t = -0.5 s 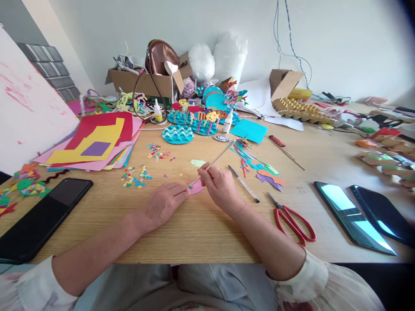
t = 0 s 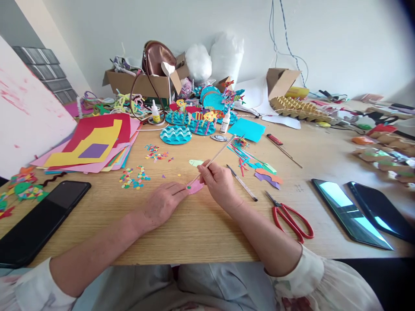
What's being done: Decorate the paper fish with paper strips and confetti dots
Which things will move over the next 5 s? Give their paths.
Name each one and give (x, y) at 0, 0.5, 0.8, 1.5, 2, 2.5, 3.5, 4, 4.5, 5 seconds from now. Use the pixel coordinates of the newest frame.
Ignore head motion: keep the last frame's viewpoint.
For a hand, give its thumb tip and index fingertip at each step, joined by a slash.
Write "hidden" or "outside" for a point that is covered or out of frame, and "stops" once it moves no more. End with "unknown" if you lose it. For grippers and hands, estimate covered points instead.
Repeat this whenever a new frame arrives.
wooden stick with teal tip: (212, 160) (213, 162) (213, 163) (216, 162) (218, 160) (217, 160) (212, 165) (211, 165) (214, 165) (239, 158)
left hand: (184, 196)/(191, 194) (181, 191)/(189, 192) (184, 191)/(190, 192) (189, 191)/(188, 193) (190, 191)/(189, 191) (190, 191)/(190, 191) (189, 192)/(189, 194) (188, 193)/(189, 195) (187, 193)/(189, 196) (174, 195)/(184, 193)
right hand: (199, 166)/(201, 177) (202, 167)/(203, 177) (201, 170)/(202, 178) (204, 168)/(204, 176) (206, 167)/(206, 175) (205, 167)/(205, 175) (200, 170)/(199, 179) (199, 171)/(199, 179) (199, 172)/(198, 179) (214, 162)/(210, 171)

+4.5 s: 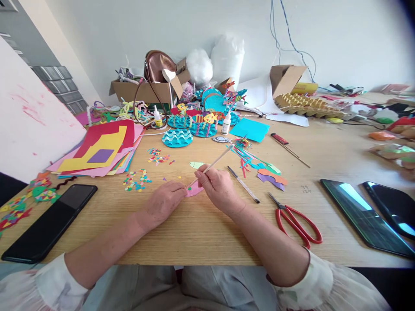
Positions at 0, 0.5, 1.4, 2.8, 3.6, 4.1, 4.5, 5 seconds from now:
wooden stick with teal tip: (210, 167) (235, 159) (229, 160) stops
left hand: (186, 195)/(188, 198) (173, 196)/(182, 195) (130, 175)/(139, 172) (126, 180)/(134, 183) (122, 188)/(128, 191) (123, 188)/(126, 190) (131, 181)/(136, 184) (129, 182)/(133, 187)
right hand: (196, 173)/(196, 181) (209, 164)/(206, 173) (207, 166)/(206, 177) stops

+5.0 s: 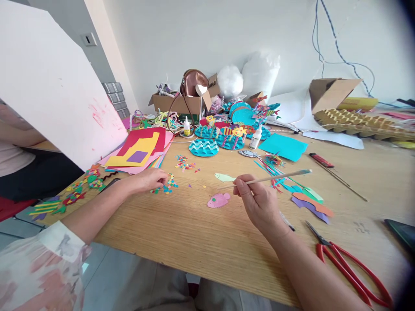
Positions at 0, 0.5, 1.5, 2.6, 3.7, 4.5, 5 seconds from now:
wooden stick with teal tip: (263, 180) (264, 180) (264, 180) (265, 179) (257, 186) (240, 198) (239, 197)
left hand: (160, 183)/(163, 188) (160, 184)/(164, 187) (154, 183)/(158, 185) (161, 184)/(165, 187) (173, 183)/(174, 187) (227, 185)/(224, 183) (224, 187)/(226, 188)
right hand: (237, 182)/(235, 191) (237, 182)/(235, 191) (239, 182)/(236, 194) (238, 182)/(236, 193) (237, 183)/(231, 185) (229, 186)/(226, 184) (230, 186)/(226, 183)

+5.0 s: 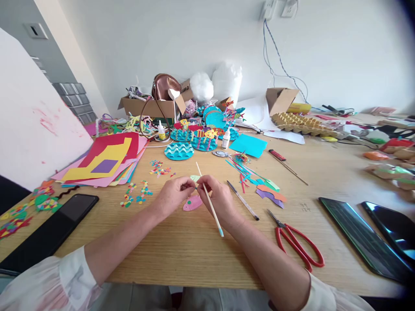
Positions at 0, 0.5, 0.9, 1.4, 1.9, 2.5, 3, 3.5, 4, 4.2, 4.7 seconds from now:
wooden stick with teal tip: (209, 198) (209, 198) (210, 197) (210, 198) (215, 195) (214, 179) (207, 180) (206, 180) (207, 181) (206, 181) (237, 182)
teal confetti dot: (196, 186) (190, 200) (192, 205) (192, 205) (191, 205) stops
left hand: (195, 189)/(197, 190) (189, 199)/(188, 205) (187, 204)/(185, 210) (187, 205)/(185, 210) (187, 204)/(187, 208) (179, 209)/(188, 213) (179, 210)/(188, 212) (180, 211)/(188, 213) (179, 210)/(188, 212) (179, 211)/(188, 212) (172, 204)/(181, 206)
right hand: (200, 188)/(197, 185) (201, 189)/(196, 187) (203, 188)/(198, 186) (203, 187)/(198, 186) (204, 184)/(199, 183) (200, 187)/(200, 199) (193, 189)/(195, 198) (193, 189)/(195, 198) (194, 189)/(196, 199) (193, 190)/(195, 200) (211, 179)/(206, 187)

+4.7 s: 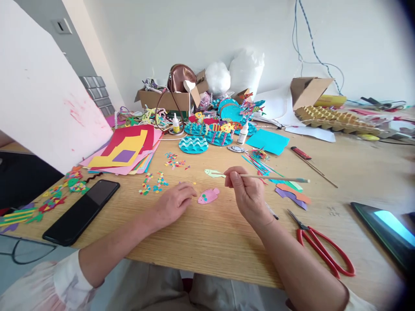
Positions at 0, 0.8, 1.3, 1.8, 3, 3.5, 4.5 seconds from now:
left hand: (188, 196)/(197, 198) (159, 185)/(158, 186) (155, 183)/(154, 187) (156, 182)/(152, 187) (153, 174)/(154, 177) (144, 174)/(146, 177) (143, 174)/(141, 175)

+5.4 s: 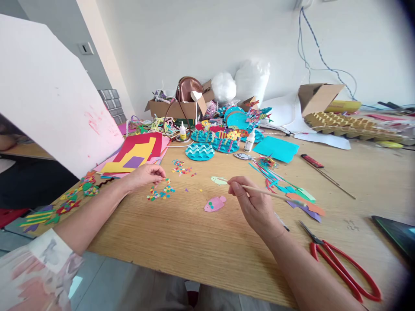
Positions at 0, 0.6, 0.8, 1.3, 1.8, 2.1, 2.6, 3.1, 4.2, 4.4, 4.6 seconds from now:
wooden stick with teal tip: (261, 191) (240, 198) (239, 199) (236, 199) (224, 199) (221, 199) (222, 197) (225, 199) (241, 193) stops
left hand: (165, 179)/(163, 178) (221, 188)/(215, 186) (222, 190)/(218, 188) (219, 191)/(215, 188) (209, 191)/(209, 192) (204, 191)/(205, 193) (205, 191)/(202, 189) (220, 191)/(213, 188) (215, 204)/(211, 211) (218, 206)/(210, 210) (218, 206)/(212, 210)
right hand: (232, 184)/(227, 188) (224, 188)/(221, 187) (224, 189)/(221, 189) (224, 189)/(220, 187) (214, 188)/(210, 189) (212, 189)/(207, 189) (212, 187)/(209, 187) (218, 189)/(215, 190) (233, 182)/(228, 180) stops

